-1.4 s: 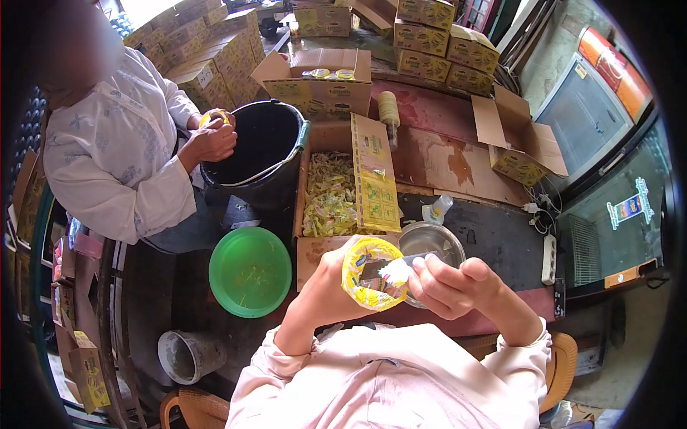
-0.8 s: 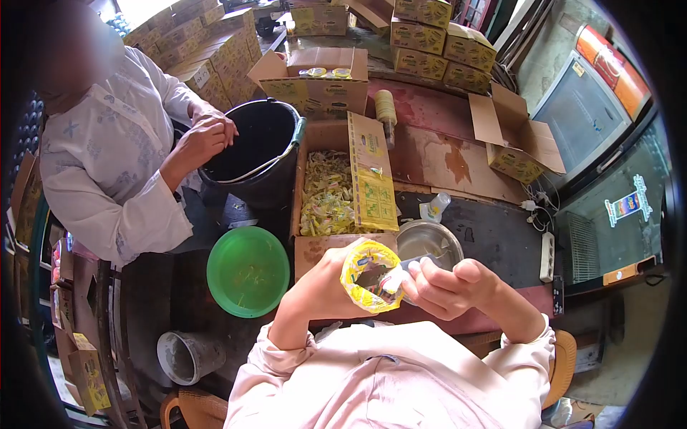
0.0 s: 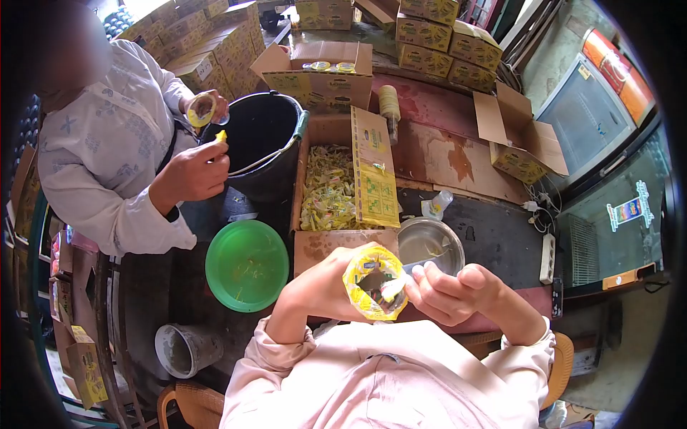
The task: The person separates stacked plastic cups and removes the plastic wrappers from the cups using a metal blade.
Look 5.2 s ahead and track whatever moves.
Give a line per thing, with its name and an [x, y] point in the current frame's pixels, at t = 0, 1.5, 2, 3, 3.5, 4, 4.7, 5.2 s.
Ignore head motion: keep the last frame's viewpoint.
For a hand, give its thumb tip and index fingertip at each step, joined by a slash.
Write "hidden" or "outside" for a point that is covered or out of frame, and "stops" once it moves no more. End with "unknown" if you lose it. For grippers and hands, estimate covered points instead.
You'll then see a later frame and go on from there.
clear plastic cup with yellow rim: [376, 282] [367, 256] [371, 260] [372, 262] [369, 268] [368, 267] [328, 251] [335, 249]
flat metal blade: [406, 270] [396, 254] [402, 261] [399, 268] [402, 270] [401, 272] [380, 268] hidden
left hand: [383, 316]/[390, 268] [391, 273]/[364, 222] [390, 281]/[371, 230] [388, 284]/[374, 242] [383, 291]/[377, 247] [382, 291]/[379, 250] [349, 267]/[321, 224] [346, 259]/[325, 222]
right hand: [424, 280]/[415, 279] [425, 268]/[420, 263] [422, 272]/[416, 270] [419, 284]/[416, 277] [416, 289]/[411, 283] [411, 286]/[406, 280] [384, 266]/[388, 256] [348, 235]/[362, 230]

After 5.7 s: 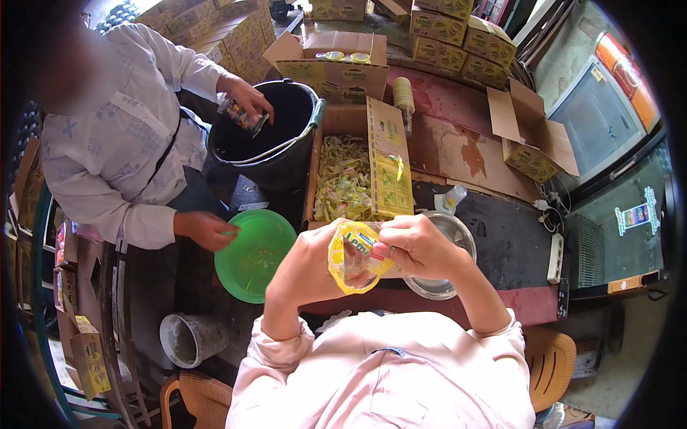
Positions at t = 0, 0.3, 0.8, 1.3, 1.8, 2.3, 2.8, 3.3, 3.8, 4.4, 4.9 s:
clear plastic cup with yellow rim: [355, 257] [347, 283] [327, 277] [316, 272] [336, 255] [345, 264] [351, 229] [344, 220] [328, 240] [335, 234] [332, 259]
yellow and red piece of lid film: [376, 255] [393, 306] [418, 300] hidden hidden hidden hidden hidden hidden hidden hidden
left hand: [370, 276]/[362, 235] [357, 315]/[366, 276] [343, 291]/[338, 255] [313, 284]/[315, 250] [351, 279]/[340, 244] [357, 292]/[353, 252] [365, 245]/[351, 214] [351, 226]/[335, 208] [349, 252]/[322, 218] [355, 250]/[323, 211] [361, 274]/[333, 223]
right hand: [374, 253]/[385, 252] [382, 299]/[404, 289] [411, 294]/[418, 296] [345, 201]/[346, 186] [333, 246]/[354, 225] [345, 241]/[361, 236] [352, 185]/[363, 194] [346, 171]/[352, 185] [345, 168]/[344, 169] [352, 171]/[342, 150] [413, 250]/[427, 236]

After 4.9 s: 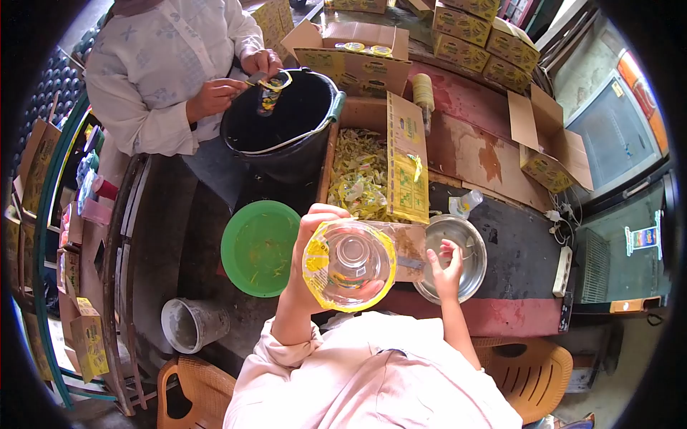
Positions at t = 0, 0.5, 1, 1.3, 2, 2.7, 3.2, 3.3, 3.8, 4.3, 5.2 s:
clear plastic cup with yellow rim: [349, 264] [359, 262] [365, 258] [371, 260] [378, 270] [386, 278] [380, 280] [381, 282] [383, 280] [379, 279] [369, 261]
flat metal blade: [407, 262] [414, 264] [424, 273] [452, 268] [431, 298] [419, 299] [420, 293] [421, 291] [416, 285] [419, 280] [418, 258]
left hand: [378, 281]/[352, 226] [385, 292]/[362, 221] [391, 294]/[366, 222] [399, 289]/[370, 222] [404, 295]/[375, 230] [410, 304]/[388, 240] [405, 305]/[387, 243] [403, 305]/[384, 243] [404, 303]/[390, 245] [406, 305]/[394, 244] [393, 292]/[382, 233]
right hand: [426, 253]/[441, 240] [418, 264]/[427, 250] [426, 280]/[426, 275] [449, 269]/[451, 267] [439, 302]/[431, 298] [431, 304]/[425, 299] [439, 300]/[431, 294] [439, 299]/[431, 293] [442, 290]/[424, 293] [445, 286]/[426, 289] [439, 271]/[428, 266]

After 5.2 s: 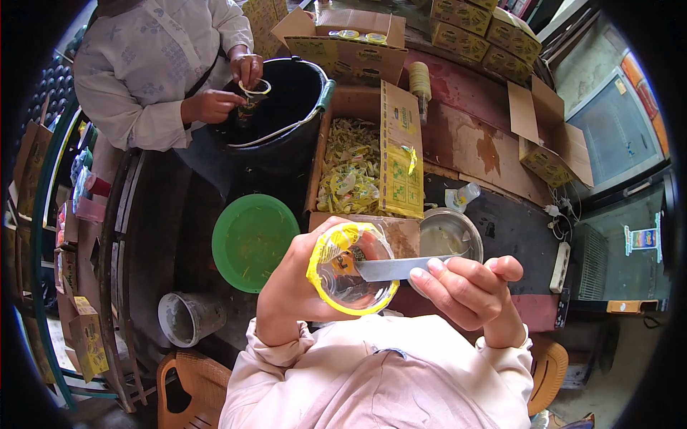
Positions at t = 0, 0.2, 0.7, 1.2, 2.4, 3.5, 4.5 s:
clear plastic cup with yellow rim: [353, 268] [357, 269] [357, 275] [361, 285] [358, 249] [364, 227] [346, 213]
flat metal blade: [406, 268] [404, 267] [408, 267] [397, 267] hidden [391, 251] [391, 251]
crumpled yellow strip of lid film: hidden hidden hidden hidden hidden [362, 191] [358, 172]
left hand: [379, 301]/[368, 238] [382, 305]/[373, 240] [383, 310]/[379, 245] [371, 336]/[391, 265] [358, 284]/[361, 225] [379, 243]/[365, 201] [360, 228]/[337, 200]
right hand: [430, 279]/[417, 273] [430, 274]/[417, 271] [431, 275]/[418, 271] [426, 269]/[410, 268] [372, 245]/[385, 213] [371, 177]/[378, 179] [368, 150]/[370, 161]

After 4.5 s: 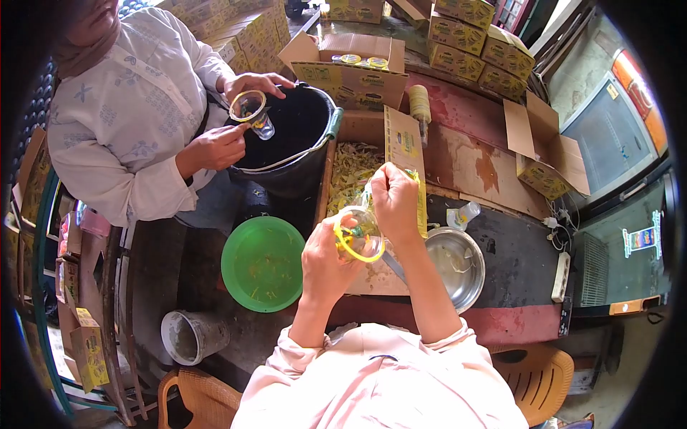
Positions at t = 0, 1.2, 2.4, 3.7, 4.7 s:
clear plastic cup with yellow rim: [359, 234] [352, 238] [346, 289] [338, 268] [369, 272]
left hand: [371, 247]/[350, 222] [375, 245]/[350, 217] [367, 329]/[359, 255] [358, 286]/[335, 243] [384, 294]/[365, 246]
right hand: [377, 176]/[379, 186] [378, 190]/[384, 196] [365, 208]/[363, 176] [423, 270]/[441, 256] [413, 299]/[409, 292]

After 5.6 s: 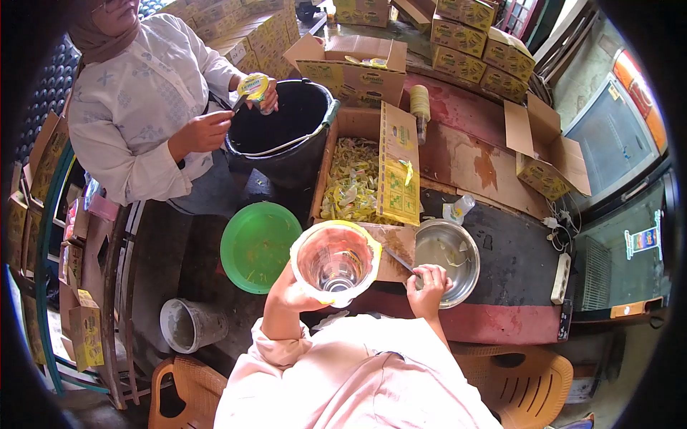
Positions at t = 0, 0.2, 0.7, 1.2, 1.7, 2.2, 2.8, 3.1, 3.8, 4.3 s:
clear plastic cup with yellow rim: [336, 263] [334, 263] [335, 246] [335, 239] [328, 248] [324, 251] [327, 256] [330, 261] [340, 276] [340, 275]
flat metal blade: [403, 263] [401, 260] [449, 255] [374, 259] [350, 279] [355, 278] [376, 260] [372, 262] [368, 263] [376, 272]
left hand: [329, 306]/[349, 234] [329, 311]/[352, 235] [340, 287]/[344, 222] [348, 273]/[340, 213] [350, 276]/[326, 216] [346, 274]/[315, 219] [355, 284]/[330, 221] [352, 293]/[334, 224] [354, 313]/[347, 242] [354, 313]/[348, 242]
right hand: [415, 277]/[415, 272] [413, 273]/[411, 267] [435, 248]/[436, 243] [410, 268]/[402, 255] [389, 298]/[376, 288] [388, 299]/[380, 283] [414, 268]/[408, 260] [411, 268]/[401, 258] [396, 263]/[390, 258] [407, 278]/[399, 271]

